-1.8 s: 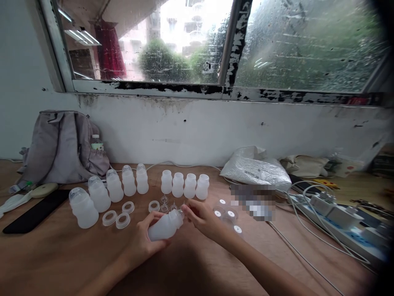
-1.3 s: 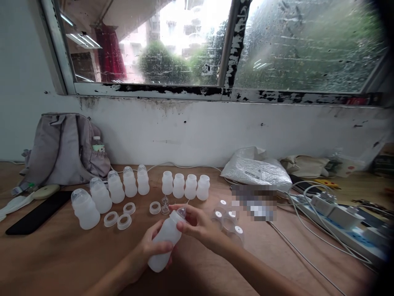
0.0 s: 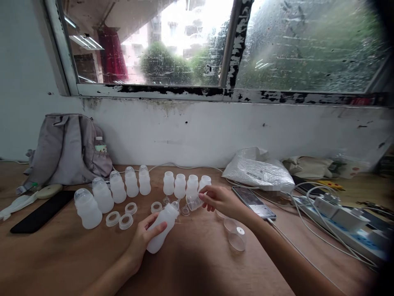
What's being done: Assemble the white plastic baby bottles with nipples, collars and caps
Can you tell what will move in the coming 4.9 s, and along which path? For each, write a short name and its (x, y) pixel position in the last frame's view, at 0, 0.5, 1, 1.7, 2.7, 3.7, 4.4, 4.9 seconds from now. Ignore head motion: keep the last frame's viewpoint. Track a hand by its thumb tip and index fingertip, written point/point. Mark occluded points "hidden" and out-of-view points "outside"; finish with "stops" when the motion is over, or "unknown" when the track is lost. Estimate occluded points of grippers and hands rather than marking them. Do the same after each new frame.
white baby bottle: (162, 229) (164, 234) (166, 234) (165, 235) (166, 215) (156, 181) stops
clear bottle cap: (194, 201) (187, 213) (185, 217) (181, 219) (180, 202) (156, 168) stops
white screw collar ring: (126, 222) (126, 222) (126, 222) (126, 222) hidden hidden (143, 210) (152, 216)
left hand: (166, 221)/(168, 215) (172, 231)/(175, 218) (174, 235)/(173, 218) (174, 235)/(173, 219) (149, 214)/(151, 203) (145, 204)/(151, 201) (142, 212)/(147, 209) (157, 231)/(165, 226)
right hand: (200, 194)/(200, 199) (191, 203)/(192, 210) (188, 206)/(191, 215) (186, 208)/(191, 214) (185, 200)/(182, 195) (155, 170)/(155, 165) (177, 195)/(172, 190) (190, 216)/(183, 213)

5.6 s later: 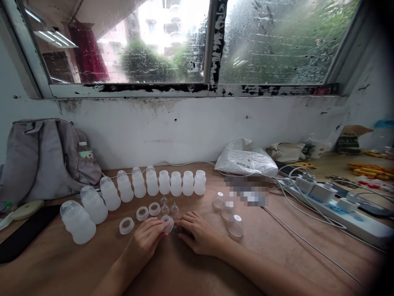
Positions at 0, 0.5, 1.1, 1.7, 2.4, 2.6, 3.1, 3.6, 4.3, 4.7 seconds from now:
white baby bottle: (164, 183) (164, 183) (164, 183) (164, 183) (164, 183) (164, 183) (164, 183) (165, 184) (172, 226) (171, 225)
white screw collar ring: (167, 224) (174, 235) (174, 241) (175, 239) (183, 233) (185, 235) (191, 213) (189, 206) (183, 206) (182, 212)
clear silicone nipple: (177, 229) (176, 240) (174, 239) (172, 236) (180, 230) (182, 232) (190, 213) (188, 206) (184, 205) (187, 210)
left hand: (163, 233)/(171, 223) (167, 243)/(178, 238) (165, 241)/(172, 242) (171, 230)/(173, 235) (178, 244)/(182, 225) (178, 246)/(183, 226) (165, 195)/(166, 185) (169, 181)/(168, 179) (179, 232)/(177, 210) (175, 231)/(170, 216)
right hand: (182, 237)/(174, 229) (189, 230)/(179, 224) (183, 250)/(171, 231) (181, 245)/(171, 230) (187, 232)/(183, 223) (186, 233)/(183, 224) (187, 209)/(185, 209) (190, 205)/(187, 196) (189, 211)/(186, 202) (189, 219)/(185, 207)

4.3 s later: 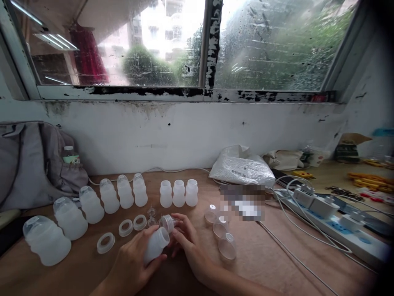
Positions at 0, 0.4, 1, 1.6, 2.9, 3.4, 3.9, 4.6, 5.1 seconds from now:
white baby bottle: (155, 246) (154, 244) (155, 246) (154, 248) (154, 249) (156, 258) (157, 260) (154, 246) (152, 243)
clear bottle cap: (211, 214) (211, 214) (211, 214) (211, 214) (211, 214) (211, 214) (211, 214) (210, 214) (182, 236)
white screw collar ring: (167, 224) (166, 231) (167, 237) (167, 239) (165, 242) (169, 249) (171, 253) (168, 239) (166, 237)
clear silicone nipple: (169, 221) (172, 228) (174, 234) (173, 235) (172, 238) hidden hidden (176, 233) (173, 233)
left hand: (162, 255)/(160, 228) (158, 252)/(153, 234) (158, 254)/(156, 236) (158, 257)/(156, 237) (159, 258)/(156, 237) (163, 268)/(163, 241) (165, 272)/(167, 244) (163, 257)/(160, 233) (161, 252)/(160, 228)
right hand: (174, 229)/(173, 218) (173, 239)/(171, 224) (177, 230)/(176, 233) (176, 225)/(186, 247) (170, 244)/(170, 231) (168, 245)/(177, 254) (169, 257)/(170, 247) (214, 210)/(208, 208) (187, 214)/(189, 220)

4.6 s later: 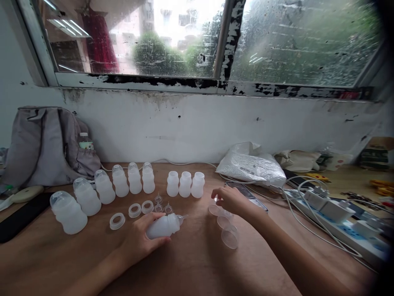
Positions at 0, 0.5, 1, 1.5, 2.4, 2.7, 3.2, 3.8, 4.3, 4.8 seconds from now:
white baby bottle: (162, 227) (160, 225) (159, 224) (160, 225) (162, 227) (163, 228) (164, 227) (172, 231) (173, 227) (172, 238)
clear bottle cap: (215, 206) (188, 222) (184, 226) (187, 215) (182, 222) (182, 222) (182, 223) (173, 215) (173, 212) (173, 223)
left hand: (169, 238)/(167, 217) (167, 233)/(167, 213) (168, 234)/(167, 214) (168, 236)/(167, 214) (169, 239)/(171, 216) (169, 240)/(172, 217) (168, 238)/(169, 219) (178, 255)/(173, 225) (181, 254)/(169, 227) (182, 224)/(181, 212)
right hand: (219, 202)/(213, 200) (194, 202)/(195, 208) (191, 236)/(188, 219) (197, 218)/(193, 208) (192, 226)/(189, 222) (191, 227)/(189, 224) (188, 229)/(186, 224) (177, 230)/(169, 208) (173, 250)/(170, 223) (170, 254)/(169, 231)

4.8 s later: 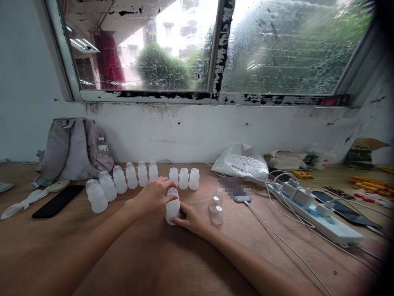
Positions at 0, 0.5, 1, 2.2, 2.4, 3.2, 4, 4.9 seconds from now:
white baby bottle: (172, 208) (165, 171) stops
clear bottle cap: (172, 194) (163, 157) (163, 163) stops
white screw collar ring: (154, 195) (154, 195) (154, 195) (156, 197) (160, 205) (164, 206) (177, 207) (163, 197)
clear silicone nipple: (170, 197) (170, 197) (170, 197) (165, 201) (162, 210) (164, 206) (174, 208) (160, 199)
left hand: (178, 195)/(178, 190) (168, 158)/(167, 154) (167, 164)/(166, 161) (155, 200)/(156, 192) (159, 208)/(162, 199) (163, 198)/(164, 203) (170, 213)/(175, 205) (158, 194)/(162, 197)
right hand: (171, 221)/(170, 208) (175, 222)/(173, 203) (177, 220)/(172, 207) (168, 216)/(162, 203) (168, 221)/(161, 212) (173, 213)/(167, 203) (180, 207)/(179, 202) (175, 186)/(174, 175)

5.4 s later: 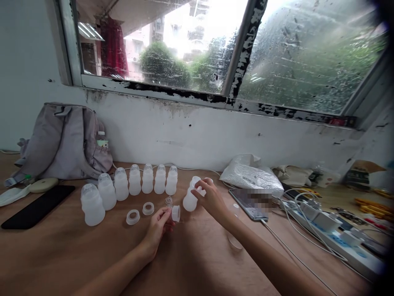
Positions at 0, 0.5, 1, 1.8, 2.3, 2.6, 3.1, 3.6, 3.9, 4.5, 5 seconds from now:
white baby bottle: (192, 194) (194, 212) (187, 220) (187, 222) (187, 221) (186, 222) (188, 223) (188, 235) (195, 248) (186, 230) (181, 229)
white screw collar ring: (176, 214) (171, 209) (176, 213) (177, 215) (176, 215) (176, 216) (179, 216) (179, 225) (184, 228) (186, 213) (191, 215)
clear silicone nipple: (170, 213) (167, 210) (171, 211) (171, 213) (170, 212) (170, 213) (173, 212) (177, 209) (180, 207) (186, 203) (196, 208)
left hand: (171, 209)/(174, 212) (166, 205)/(169, 207) (172, 210)/(172, 210) (172, 212)/(169, 202) (170, 208)/(166, 203) (172, 212)/(169, 203) (178, 213)/(176, 208) (187, 209)/(183, 207) (191, 214)/(188, 210) (192, 218)/(191, 215) (191, 228)/(188, 217)
right hand: (194, 190)/(195, 190) (190, 222)/(194, 204) (187, 230)/(187, 208) (188, 229)/(187, 208) (188, 229)/(187, 209) (188, 229)/(187, 208) (189, 231)/(188, 211) (187, 250)/(191, 228) (194, 252)/(194, 241) (216, 226)/(214, 231) (235, 220)/(231, 218)

